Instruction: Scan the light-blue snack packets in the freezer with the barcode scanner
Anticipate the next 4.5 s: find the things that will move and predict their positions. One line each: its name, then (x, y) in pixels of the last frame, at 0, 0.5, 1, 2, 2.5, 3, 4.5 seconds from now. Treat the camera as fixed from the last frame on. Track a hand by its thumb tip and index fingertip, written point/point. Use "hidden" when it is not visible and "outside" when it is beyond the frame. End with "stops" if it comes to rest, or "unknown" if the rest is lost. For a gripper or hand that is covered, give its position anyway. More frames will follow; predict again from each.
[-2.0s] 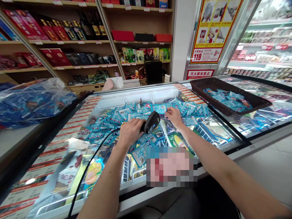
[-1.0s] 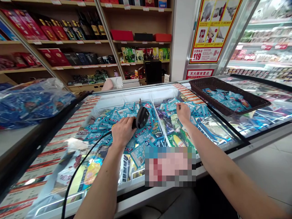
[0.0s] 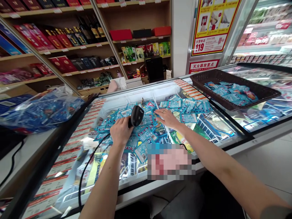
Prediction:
black corded barcode scanner: (136, 116) (133, 119) (137, 120) (143, 122) (145, 123) (145, 123) (135, 118)
light-blue snack packet: (154, 119) (152, 122) (156, 114) (158, 109) (157, 109) (157, 110) (169, 111)
left hand: (132, 124)/(131, 118) (129, 126)/(128, 120) (131, 127)/(131, 121) (137, 129)/(137, 123) (139, 130)/(139, 123) (139, 130)/(139, 123) (131, 126)/(130, 120)
right hand: (157, 119)/(154, 113) (155, 124)/(154, 115) (158, 118)/(160, 109) (163, 111)/(163, 107) (162, 111)/(163, 107) (162, 111)/(162, 107) (166, 112)/(164, 110)

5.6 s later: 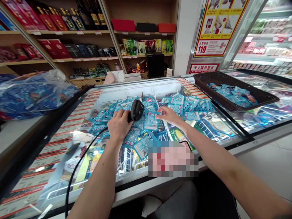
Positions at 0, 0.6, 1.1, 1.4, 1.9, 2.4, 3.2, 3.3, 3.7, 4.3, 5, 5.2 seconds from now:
black corded barcode scanner: (136, 111) (147, 117) (148, 118) (147, 118) (146, 116) (137, 110) stops
light-blue snack packet: (151, 122) (162, 102) (161, 103) (161, 104) (162, 102) (174, 102) (171, 108) hidden hidden hidden hidden hidden
left hand: (132, 118)/(131, 113) (139, 123)/(140, 116) (140, 124)/(141, 117) (141, 124)/(141, 117) (139, 122)/(140, 116) (133, 118)/(131, 113) stops
right hand: (156, 118)/(158, 113) (167, 105)/(169, 104) (165, 107)/(167, 106) (165, 107)/(167, 106) (166, 105)/(169, 104) (178, 101)/(180, 98) (167, 108)/(168, 106) (162, 111)/(162, 111) (151, 126)/(155, 119) (151, 126)/(156, 120) (153, 120)/(157, 120) (158, 114)/(160, 116)

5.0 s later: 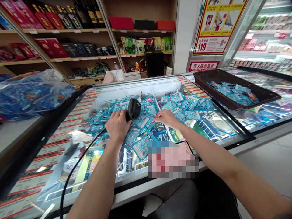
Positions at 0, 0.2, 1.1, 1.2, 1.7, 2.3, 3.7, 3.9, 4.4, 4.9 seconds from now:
black corded barcode scanner: (134, 109) (134, 109) (144, 115) (144, 115) (145, 115) (140, 113) (131, 108) stops
light-blue snack packet: (150, 124) (154, 120) (159, 102) (159, 102) (158, 102) (175, 102) hidden hidden hidden hidden
left hand: (130, 118)/(128, 113) (130, 118)/(128, 112) (136, 120)/(137, 114) (136, 121)/(137, 115) (137, 122)/(138, 115) (134, 119)/(133, 114) (128, 117)/(125, 112) stops
right hand: (153, 120)/(157, 120) (157, 114)/(160, 115) (168, 103)/(165, 100) (168, 103)/(165, 100) (168, 103)/(165, 101) (184, 99)/(183, 98) (157, 117)/(159, 115) (154, 118)/(159, 112) (157, 115)/(159, 112) (156, 113)/(160, 110)

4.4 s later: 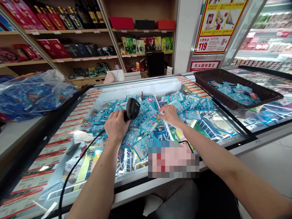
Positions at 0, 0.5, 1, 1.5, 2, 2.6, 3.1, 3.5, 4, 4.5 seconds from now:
black corded barcode scanner: (132, 109) (132, 109) (135, 110) (144, 114) (144, 115) (141, 114) (137, 114) stops
light-blue snack packet: (154, 114) (153, 113) (158, 102) (160, 101) (160, 100) (174, 96) (175, 101) hidden hidden hidden
left hand: (129, 118)/(126, 113) (129, 118)/(126, 112) (130, 118)/(129, 112) (136, 122)/(137, 115) (136, 122)/(137, 115) (135, 121)/(135, 115) (132, 121)/(131, 115) (129, 121)/(129, 115) (127, 123)/(127, 115) (128, 124)/(129, 117)
right hand: (157, 114)/(159, 112) (156, 113)/(160, 110) (166, 102)/(166, 102) (168, 100)/(168, 101) (168, 100)/(168, 100) (182, 95)/(182, 94) (180, 97)/(183, 96) (171, 104)/(172, 102) (154, 109)/(151, 106) (152, 110)/(153, 103)

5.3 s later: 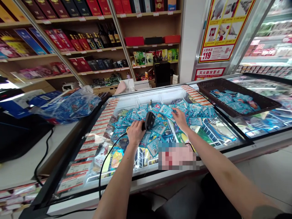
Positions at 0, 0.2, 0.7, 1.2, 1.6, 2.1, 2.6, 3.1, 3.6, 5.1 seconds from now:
light-blue snack packet: (166, 111) (167, 112) (167, 113) (173, 108) (178, 110) (178, 110) hidden hidden hidden hidden
light-blue snack packet: hidden hidden hidden hidden hidden hidden hidden (157, 120) (159, 120) (163, 113)
right hand: (173, 112)/(171, 109) (173, 114)/(171, 110) (173, 114)/(171, 111) (179, 110)/(178, 106) (183, 109)/(182, 107) (177, 112)/(181, 107) (174, 113)/(174, 110) (164, 123)/(162, 123) (163, 125)/(163, 118) (169, 114)/(168, 111)

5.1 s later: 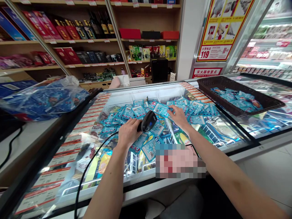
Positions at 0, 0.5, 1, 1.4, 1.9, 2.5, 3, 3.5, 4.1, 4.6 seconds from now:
black corded barcode scanner: (148, 122) (148, 122) (147, 121) (146, 121) (140, 116) (141, 117) (146, 120) (149, 122) (149, 122) (147, 120)
light-blue snack packet: (162, 110) (174, 104) (173, 105) hidden hidden hidden hidden hidden hidden hidden
light-blue snack packet: (157, 129) (157, 129) (157, 129) (157, 129) (157, 129) (160, 125) (164, 114) (164, 109) (167, 106) (176, 109)
left hand: (141, 128)/(142, 122) (141, 128)/(142, 122) (140, 128)/(142, 122) (139, 127)/(140, 121) (135, 124)/(134, 119) (136, 125)/(136, 119) (139, 126)/(140, 121) (142, 128)/(143, 122) (142, 128)/(143, 123) (140, 127)/(141, 121)
right hand: (168, 111)/(167, 108) (179, 105)/(180, 102) (174, 105)/(178, 103) (166, 113)/(166, 111) (162, 119)/(161, 116) (160, 127)/(159, 119) (167, 110)/(169, 109) (170, 107)/(169, 106) (174, 105)/(173, 102) (181, 107)/(181, 103)

